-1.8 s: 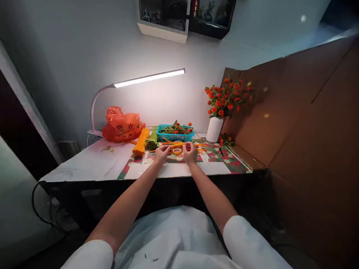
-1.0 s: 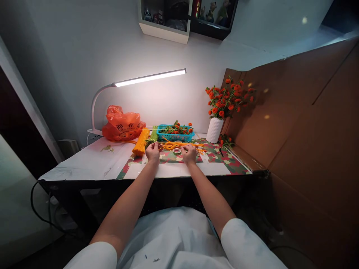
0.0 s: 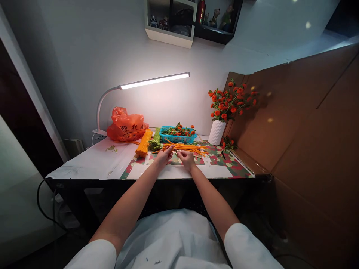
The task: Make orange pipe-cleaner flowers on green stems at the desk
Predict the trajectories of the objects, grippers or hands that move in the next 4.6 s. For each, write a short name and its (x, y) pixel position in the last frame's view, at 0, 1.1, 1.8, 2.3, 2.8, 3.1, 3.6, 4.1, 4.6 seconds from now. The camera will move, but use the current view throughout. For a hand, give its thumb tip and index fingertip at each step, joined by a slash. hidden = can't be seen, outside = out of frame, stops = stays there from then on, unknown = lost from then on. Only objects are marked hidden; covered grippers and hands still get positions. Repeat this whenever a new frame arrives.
left hand: (175, 145)/(174, 147) (166, 140)/(174, 145) (172, 144)/(171, 152) (167, 140)/(164, 151) (171, 143)/(172, 150) (172, 144)/(173, 149) (179, 151)/(178, 152) (176, 146)/(175, 149) (174, 145)/(174, 147)
right hand: (178, 153)/(180, 159) (175, 155)/(178, 161) (176, 152)/(179, 159) (172, 161)/(177, 164) (174, 157)/(178, 161) (179, 151)/(180, 155) (177, 152)/(180, 157) (174, 154)/(177, 159) (175, 154)/(178, 159)

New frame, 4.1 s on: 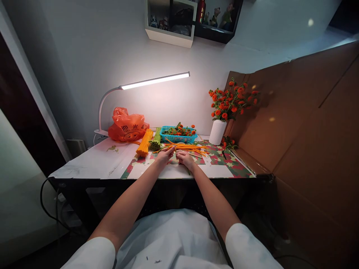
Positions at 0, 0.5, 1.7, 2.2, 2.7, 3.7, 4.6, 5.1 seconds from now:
green pipe-cleaner stem: (187, 167) (187, 168) (186, 170) (171, 171) (171, 162) (172, 164) (174, 166) (175, 166)
right hand: (174, 153)/(178, 159) (175, 154)/(178, 159) (174, 154)/(175, 160) (174, 150)/(176, 157) (179, 147)/(179, 153) (176, 150)/(177, 155) stops

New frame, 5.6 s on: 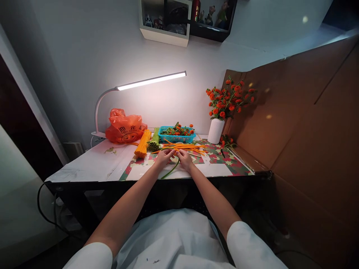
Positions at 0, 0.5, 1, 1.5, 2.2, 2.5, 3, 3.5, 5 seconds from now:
green pipe-cleaner stem: (174, 167) (180, 149) (185, 145) (189, 147) (190, 147) (190, 147) (185, 149) (186, 146) (188, 150)
right hand: (175, 151)/(179, 157) (179, 150)/(179, 153) (182, 148)/(185, 149) (178, 150)/(177, 150) (179, 149)/(179, 151) (179, 149)/(179, 149) (175, 153)/(177, 154) (189, 147)/(185, 144) (179, 149)/(178, 152)

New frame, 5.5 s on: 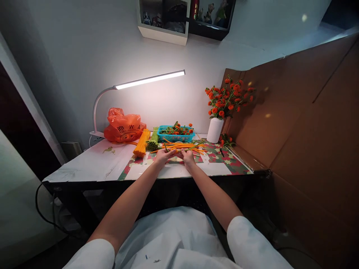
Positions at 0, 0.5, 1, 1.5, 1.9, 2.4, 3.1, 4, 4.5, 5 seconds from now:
green pipe-cleaner stem: (188, 149) (188, 148) (190, 148) (187, 148) (185, 148) (180, 164) (182, 167) (182, 164) (183, 146) (185, 150)
right hand: (179, 147)/(180, 151) (178, 149)/(180, 152) (180, 147)/(181, 152) (177, 149)/(178, 152) (176, 150)/(177, 153) (182, 151)/(179, 143) (178, 152)/(176, 153) (171, 160)/(170, 154) (176, 154)/(172, 154) (175, 156)/(176, 158)

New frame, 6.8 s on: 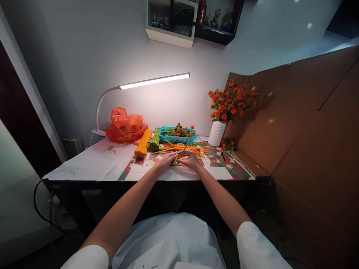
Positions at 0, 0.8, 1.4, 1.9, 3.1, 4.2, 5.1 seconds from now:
green pipe-cleaner stem: (183, 150) (186, 147) (187, 148) (186, 152) (166, 148) (168, 149) (165, 148)
left hand: (178, 156)/(181, 157) (181, 160)/(181, 159) (178, 153)/(179, 154) (177, 153)/(177, 156) (176, 152)/(175, 154) stops
right hand: (178, 159)/(177, 156) (177, 156)/(177, 157) (176, 154)/(176, 154) (175, 158)/(174, 158) (175, 158)/(170, 157) (179, 154)/(176, 155) (178, 154)/(178, 153)

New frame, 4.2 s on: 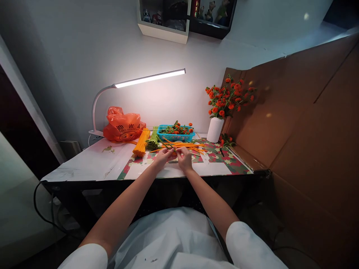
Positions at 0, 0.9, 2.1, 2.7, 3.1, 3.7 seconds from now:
green pipe-cleaner stem: (167, 146) (163, 146) (166, 147) (175, 144) (175, 144) (184, 147)

